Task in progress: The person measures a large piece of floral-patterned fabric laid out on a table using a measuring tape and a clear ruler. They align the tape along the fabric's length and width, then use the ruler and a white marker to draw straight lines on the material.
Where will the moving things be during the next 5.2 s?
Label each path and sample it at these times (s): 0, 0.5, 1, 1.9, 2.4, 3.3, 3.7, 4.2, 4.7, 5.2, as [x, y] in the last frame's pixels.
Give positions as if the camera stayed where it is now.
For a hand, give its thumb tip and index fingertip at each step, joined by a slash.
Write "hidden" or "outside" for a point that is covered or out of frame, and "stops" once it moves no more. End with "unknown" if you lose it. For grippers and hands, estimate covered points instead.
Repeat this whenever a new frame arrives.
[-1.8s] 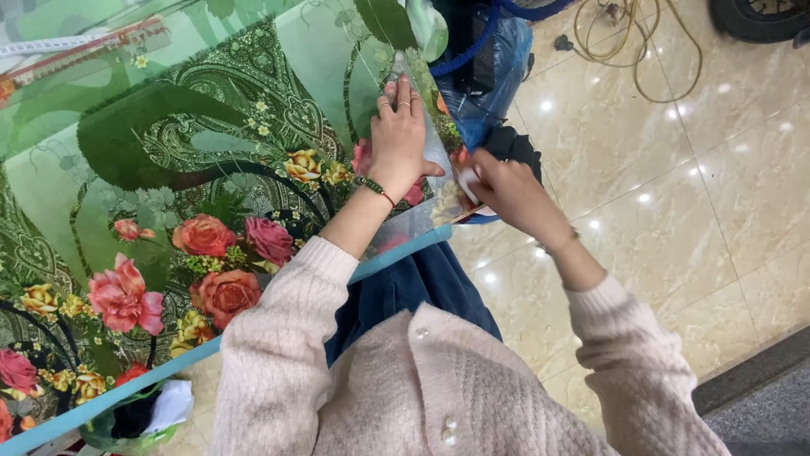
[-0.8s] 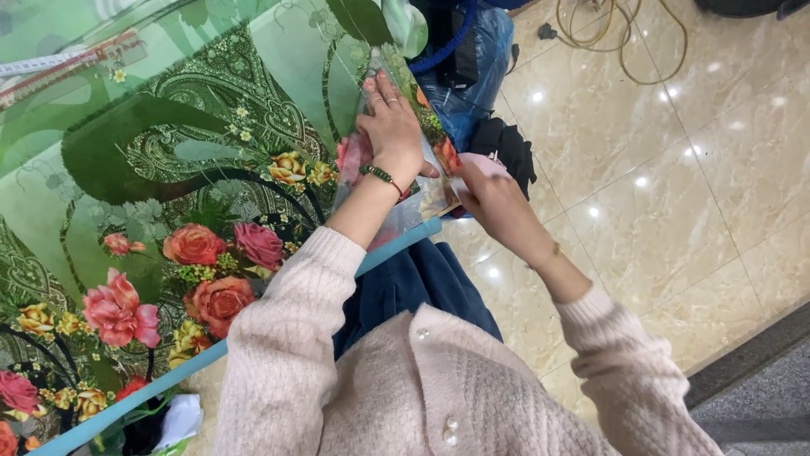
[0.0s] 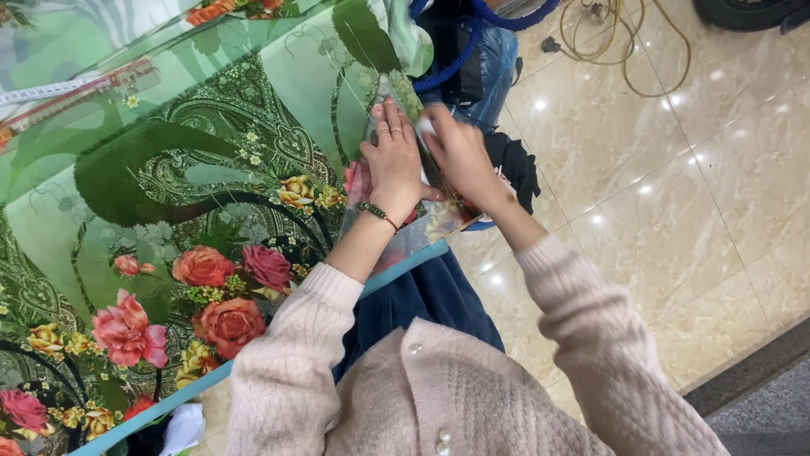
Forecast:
white tailor's chalk: [427, 127] [458, 220] [453, 263] [442, 251] [449, 264] [344, 305] [305, 320] [322, 307] [486, 303] [506, 325]
clear triangular set square: [396, 195] [395, 195] [397, 197] [389, 201] [285, 195] hidden hidden hidden hidden hidden
long clear ruler with red markings: [71, 94] [71, 94] [71, 94] [71, 94] [71, 94] outside outside [166, 202] [418, 164] [432, 188]
left hand: [441, 203]/[402, 116] [442, 203]/[403, 119] [442, 204]/[399, 118] [377, 196]/[332, 186] [254, 189]/[247, 180] [52, 142]/[29, 113] [23, 143]/outside [289, 253]/[295, 241] [418, 158]/[395, 99] [348, 21]/[346, 14]
right hand: [424, 136]/[421, 118] [461, 215]/[456, 199] [450, 261]/[455, 258] [442, 248]/[442, 252] [452, 260]/[446, 265] [343, 306]/[344, 301] [307, 322]/[309, 314] [319, 306]/[333, 301] [491, 303]/[489, 317] [511, 323]/[508, 336]

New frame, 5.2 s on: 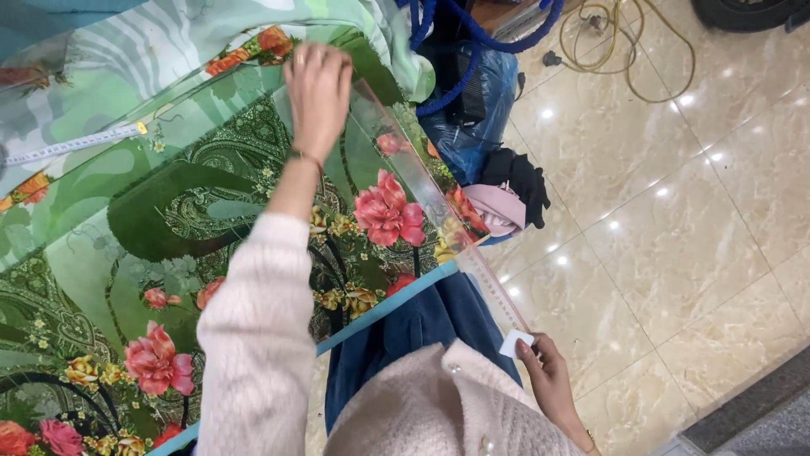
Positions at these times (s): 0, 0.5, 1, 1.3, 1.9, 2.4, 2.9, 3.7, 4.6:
white tailor's chalk: [516, 345] [517, 346] [516, 342] [513, 342] [511, 336] [504, 324] [503, 320] [505, 315] [401, 113]
long clear ruler with red markings: [437, 213] [436, 220] [435, 217] [432, 214] [432, 207] [427, 196] [424, 187] [422, 186] [445, 229]
left hand: [349, 66]/[347, 59] [364, 44]/[348, 47] [357, 33]/[345, 36] [353, 27]/[342, 29] [346, 35]/[337, 23] [374, 107]/[360, 83] [387, 120]/[364, 83] stops
right hand: [521, 343]/[519, 355] [521, 346]/[516, 353] [522, 341]/[516, 350] [518, 340]/[513, 351] [516, 334]/[511, 346] [508, 321]/[502, 333] [508, 318]/[505, 331] [511, 313]/[504, 315] [402, 113]/[406, 109]

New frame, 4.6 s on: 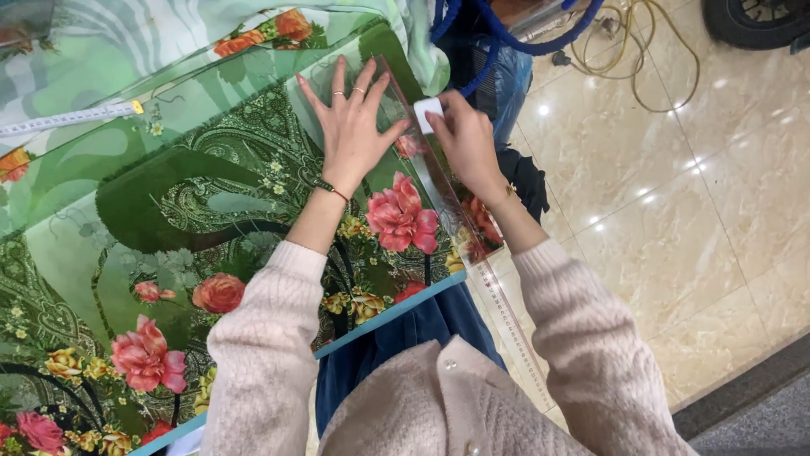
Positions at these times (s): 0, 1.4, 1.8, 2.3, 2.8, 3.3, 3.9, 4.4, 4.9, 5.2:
white tailor's chalk: [428, 114] [506, 315] [478, 341] [439, 322] [410, 328] [388, 345] [356, 364] [359, 381] [367, 376] [349, 347]
long clear ruler with red markings: [463, 238] [464, 239] [411, 223] [93, 291] [38, 229] outside [50, 63] stops
white measuring tape: [66, 119] [66, 119] [66, 119] [66, 119] [66, 119] [66, 119] outside [15, 113] [55, 213] [94, 311]
left hand: [412, 120]/[387, 74] [418, 126]/[391, 71] [374, 165]/[333, 132] outside [120, 161]/[119, 176] [23, 41]/[24, 52] [106, 115]/[95, 91] [48, 101]/[43, 101] [1, 249]/outside [269, 316]/[270, 310]
right hand: [429, 114]/[433, 109] [513, 314]/[503, 305] [485, 338]/[480, 340] [443, 318]/[436, 315] [411, 324]/[407, 332] [388, 341]/[386, 342] [359, 361]/[355, 359] [364, 379]/[360, 375] [367, 366]/[362, 370] [352, 340]/[338, 346]

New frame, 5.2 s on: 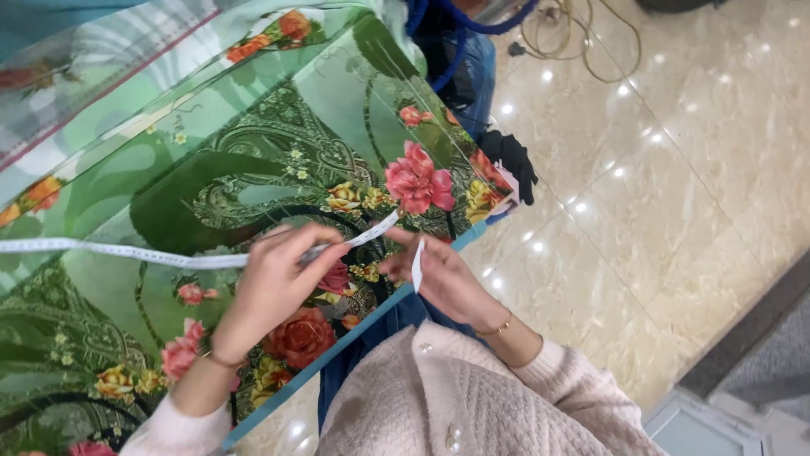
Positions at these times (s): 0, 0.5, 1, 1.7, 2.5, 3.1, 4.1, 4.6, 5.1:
white tailor's chalk: [418, 263] [430, 122] [431, 71] [386, 107] [379, 105] [382, 107] [391, 73] [384, 69] [381, 75]
white measuring tape: [190, 261] [215, 231] [211, 225] [200, 224] [182, 232] [174, 248] [194, 228] [190, 230] [187, 233]
left hand: [340, 252]/[340, 246] [305, 197]/[309, 196] [285, 175]/[288, 181] [281, 163]/[282, 171] [250, 172]/[247, 190] [348, 138]/[355, 111] [363, 106]/[372, 82] [363, 107]/[373, 81] [368, 101]/[376, 85]
right hand: [421, 254]/[407, 267] [435, 107]/[414, 112] [432, 64]/[422, 71] [381, 100]/[384, 102] [375, 97]/[378, 73] [381, 105]/[388, 105] [391, 71]/[391, 52] [382, 68]/[381, 58] [383, 80]/[377, 64]

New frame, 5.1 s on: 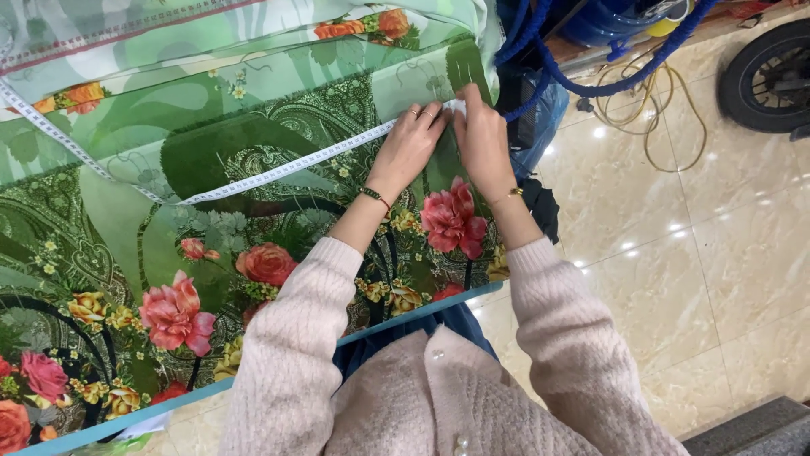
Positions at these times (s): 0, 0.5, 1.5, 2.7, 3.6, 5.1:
white tailor's chalk: [457, 108] [485, 124] [451, 109] [348, 144] [347, 165] [348, 132]
white measuring tape: [209, 195] [207, 196] [204, 188] [199, 191] [203, 188] [178, 192]
left hand: [434, 127]/[448, 114] [433, 130]/[446, 116] [351, 175]/[334, 152] [340, 175]/[329, 150] [328, 174]/[326, 151] [239, 221]/[208, 189]
right hand: [457, 113]/[458, 97] [494, 113]/[483, 118] [455, 99]/[459, 101] [345, 143]/[347, 128] [346, 170]/[346, 165] [347, 130]/[355, 138]

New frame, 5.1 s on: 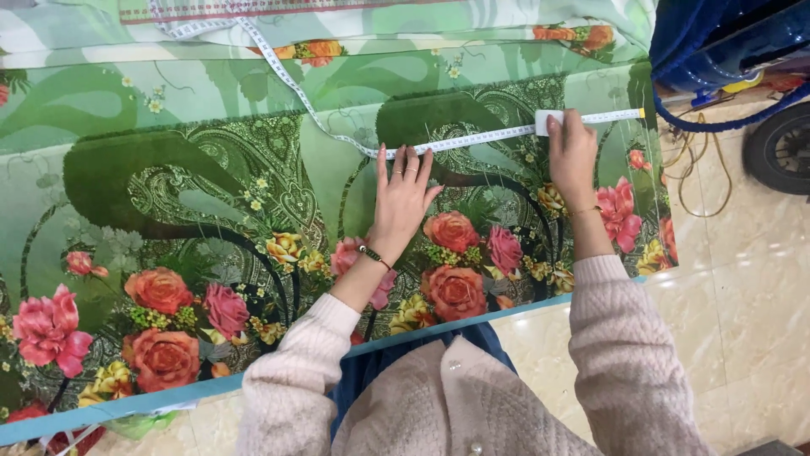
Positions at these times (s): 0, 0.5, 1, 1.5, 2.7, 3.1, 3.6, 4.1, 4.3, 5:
white tailor's chalk: [548, 122] [449, 148] [445, 155] [458, 180] [448, 149] [446, 143] [442, 140] [449, 141] stops
white measuring tape: [380, 153] [376, 151] [374, 153] [372, 153] [304, 163] [209, 175] [81, 194] [86, 196] [86, 196] [117, 194]
left hand: [444, 186]/[428, 151] [440, 182]/[433, 150] [437, 182]/[431, 150] [439, 184]/[432, 150] [271, 166]/[264, 173] [51, 193]/[57, 204] outside outside outside [154, 243]/[118, 190]
right hand: [551, 119]/[551, 128] [448, 147]/[455, 132] [442, 159]/[444, 148] [453, 183]/[452, 170] [455, 147]/[461, 148] [454, 139]/[458, 148] [449, 133]/[454, 153] [455, 134]/[461, 153] stops

